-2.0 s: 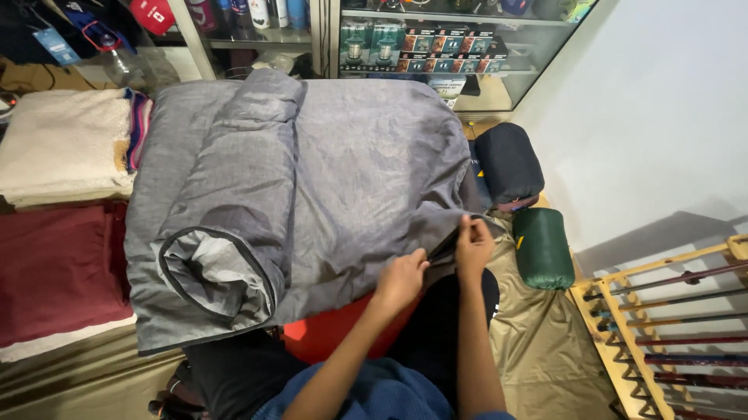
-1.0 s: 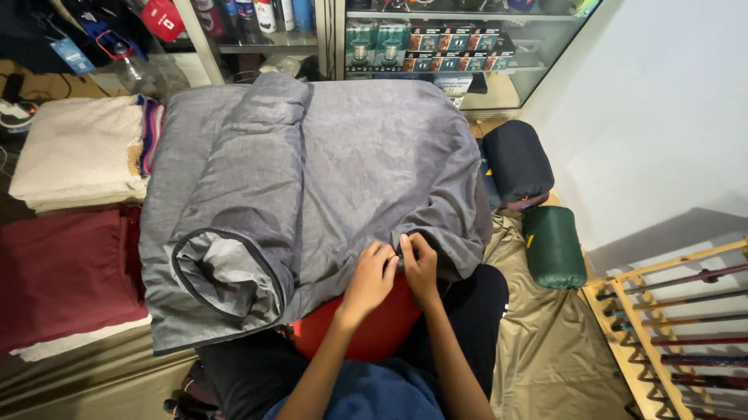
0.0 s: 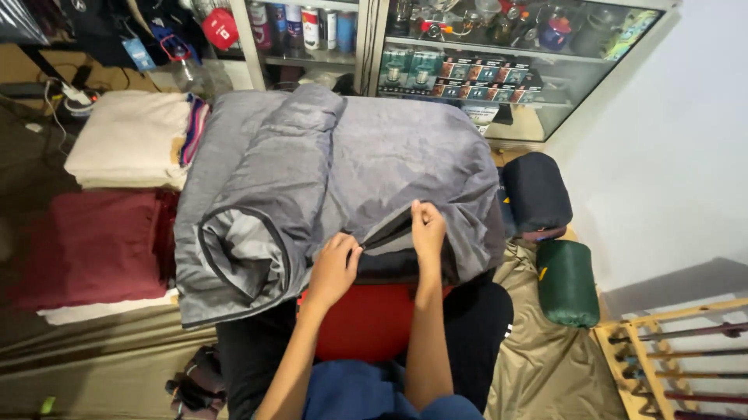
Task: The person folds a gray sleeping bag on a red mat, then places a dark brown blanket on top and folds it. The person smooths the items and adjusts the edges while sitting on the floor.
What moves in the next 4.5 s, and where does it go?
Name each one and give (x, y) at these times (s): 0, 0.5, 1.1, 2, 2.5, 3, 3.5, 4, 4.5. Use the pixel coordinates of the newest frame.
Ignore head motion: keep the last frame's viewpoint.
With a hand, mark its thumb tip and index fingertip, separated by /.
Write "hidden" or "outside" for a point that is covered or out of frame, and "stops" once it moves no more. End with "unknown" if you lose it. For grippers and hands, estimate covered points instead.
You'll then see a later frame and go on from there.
gray sleeping bag: (341, 194) (343, 194) (344, 193) (345, 191) (346, 190) (351, 183) stops
left hand: (361, 248)/(356, 256) (355, 250)/(350, 258) (347, 260)/(340, 271) (284, 312)/(246, 281) (238, 164)/(237, 155) (354, 273)/(345, 234) (316, 236)/(318, 217) (293, 238)/(291, 232) (354, 237)/(353, 232)
right hand: (416, 202)/(412, 214) (356, 229)/(360, 234) (367, 228)/(365, 239) (379, 226)/(375, 237) (389, 225)/(383, 235) (416, 223)/(407, 231) (387, 225)/(375, 254) (383, 223)/(375, 240) (378, 225)/(372, 240)

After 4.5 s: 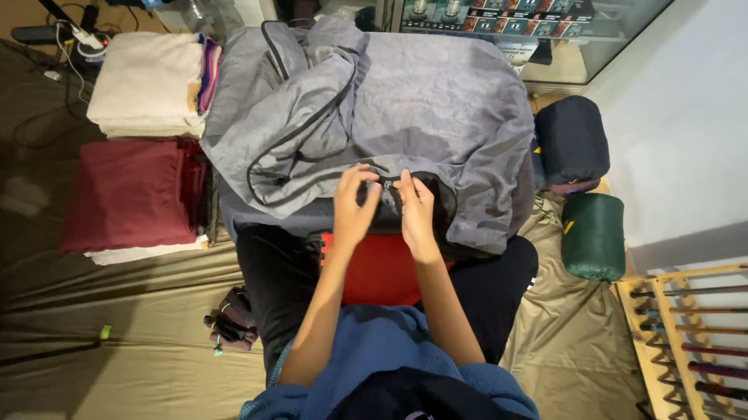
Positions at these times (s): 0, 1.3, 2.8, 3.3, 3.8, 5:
left hand: (377, 185)/(376, 179) (358, 195)/(353, 199) (351, 195)/(348, 197) (339, 189)/(336, 191) (305, 199)/(305, 199) (299, 223)/(282, 209)
right hand: (402, 172)/(395, 188) (406, 172)/(399, 188) (358, 183)/(354, 195) (350, 172)/(349, 193) (391, 155)/(383, 179) (339, 139)/(333, 116)

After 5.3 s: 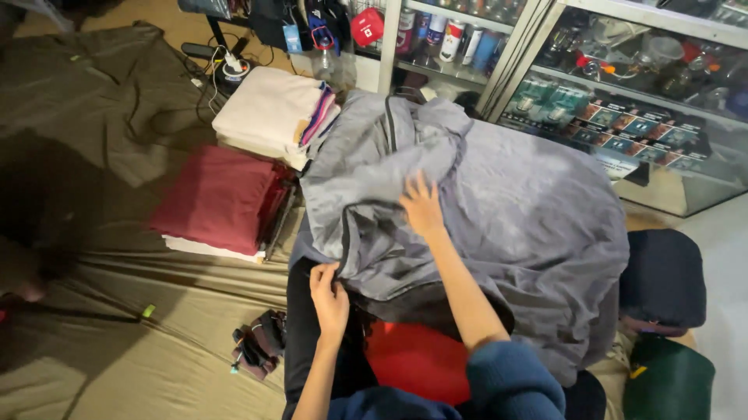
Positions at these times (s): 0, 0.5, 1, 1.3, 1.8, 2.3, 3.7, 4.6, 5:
gray sleeping bag: (462, 219) (486, 214) (502, 224) (503, 227) (505, 228) (500, 230) (503, 216) (504, 232) (494, 252)
left hand: (335, 285)/(340, 266) (365, 248)/(358, 234) (430, 270)/(425, 267) (434, 280)/(430, 272) (431, 281)/(432, 278) (409, 277)/(413, 276) (447, 270)/(447, 269) (411, 278)/(410, 282) (399, 285)/(407, 280)
right hand: (407, 215)/(401, 200) (569, 242)/(571, 224) (429, 268)/(438, 260) (438, 272)/(443, 271) (441, 273)/(444, 274) (491, 264)/(494, 268) (452, 275)/(460, 276) (501, 292)/(509, 297) (484, 293)/(491, 298)

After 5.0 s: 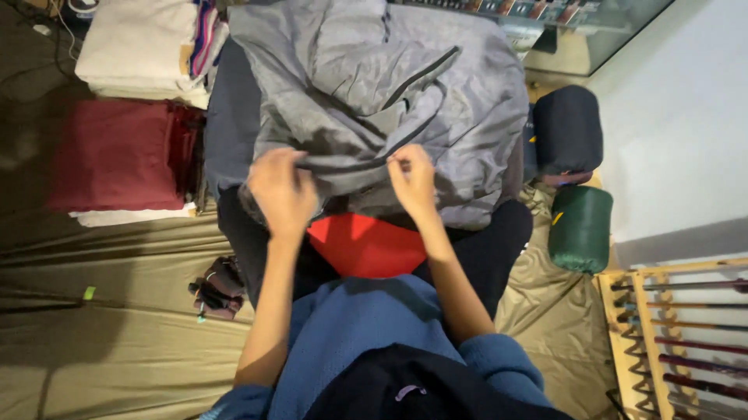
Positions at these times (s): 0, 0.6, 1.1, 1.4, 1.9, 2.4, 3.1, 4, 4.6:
gray sleeping bag: (386, 111) (381, 115) (376, 120) (374, 119) (376, 114) (380, 111) (372, 113) (378, 111) (371, 112)
left hand: (302, 166)/(303, 155) (337, 174)/(335, 176) (248, 170)/(251, 170) (264, 189)/(256, 174) (293, 207)/(284, 193) (275, 197)/(271, 188) (351, 201)/(354, 172) (367, 168)/(366, 162) (350, 165)/(351, 163)
right hand: (391, 158)/(396, 161) (402, 157)/(408, 162) (431, 156)/(435, 163) (409, 175)/(416, 171) (387, 148)/(378, 138) (552, 64)/(565, 66) (396, 175)/(404, 169) (409, 151)/(408, 161) (442, 146)/(440, 154)

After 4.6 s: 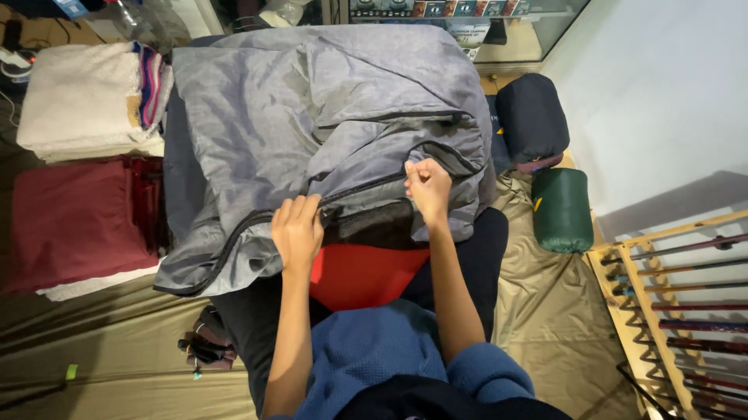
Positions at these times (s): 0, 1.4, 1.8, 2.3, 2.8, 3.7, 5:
left hand: (318, 204)/(319, 202) (395, 179)/(395, 175) (373, 178)/(378, 174) (330, 169)/(336, 186) (274, 177)/(288, 190) (349, 172)/(354, 175) (328, 166)/(336, 187)
right hand: (409, 165)/(409, 173) (397, 167)/(400, 172) (382, 169)/(384, 177) (374, 167)/(380, 177) (448, 155)/(452, 165) (359, 170)/(360, 174) (361, 165)/(363, 172)

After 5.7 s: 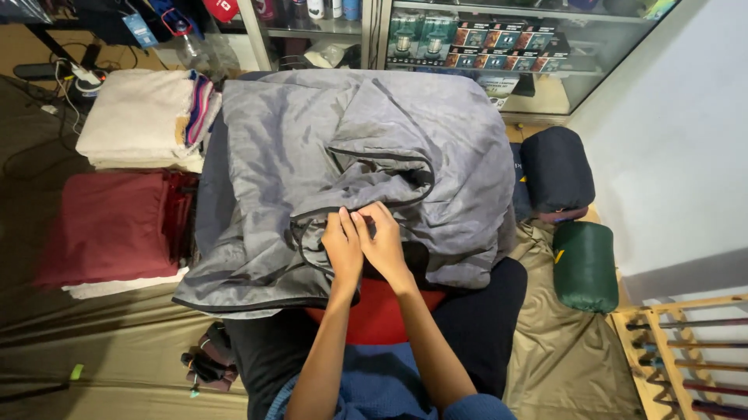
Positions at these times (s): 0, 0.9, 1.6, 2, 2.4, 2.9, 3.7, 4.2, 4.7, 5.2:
left hand: (343, 212)/(348, 223) (320, 207)/(326, 223) (297, 226)/(298, 221) (281, 228)/(291, 232) (251, 228)/(265, 246) (268, 224)/(281, 232) (270, 216)/(283, 238) (286, 210)/(287, 220) (397, 204)/(402, 199) (384, 196)/(383, 213)
right hand: (353, 213)/(356, 220) (406, 204)/(407, 211) (397, 216)/(415, 208) (403, 200)/(428, 175) (479, 166)/(478, 170) (370, 234)/(376, 223) (372, 209)/(372, 224) (402, 193)/(398, 208) (410, 201)/(403, 212) (405, 202)/(406, 221)

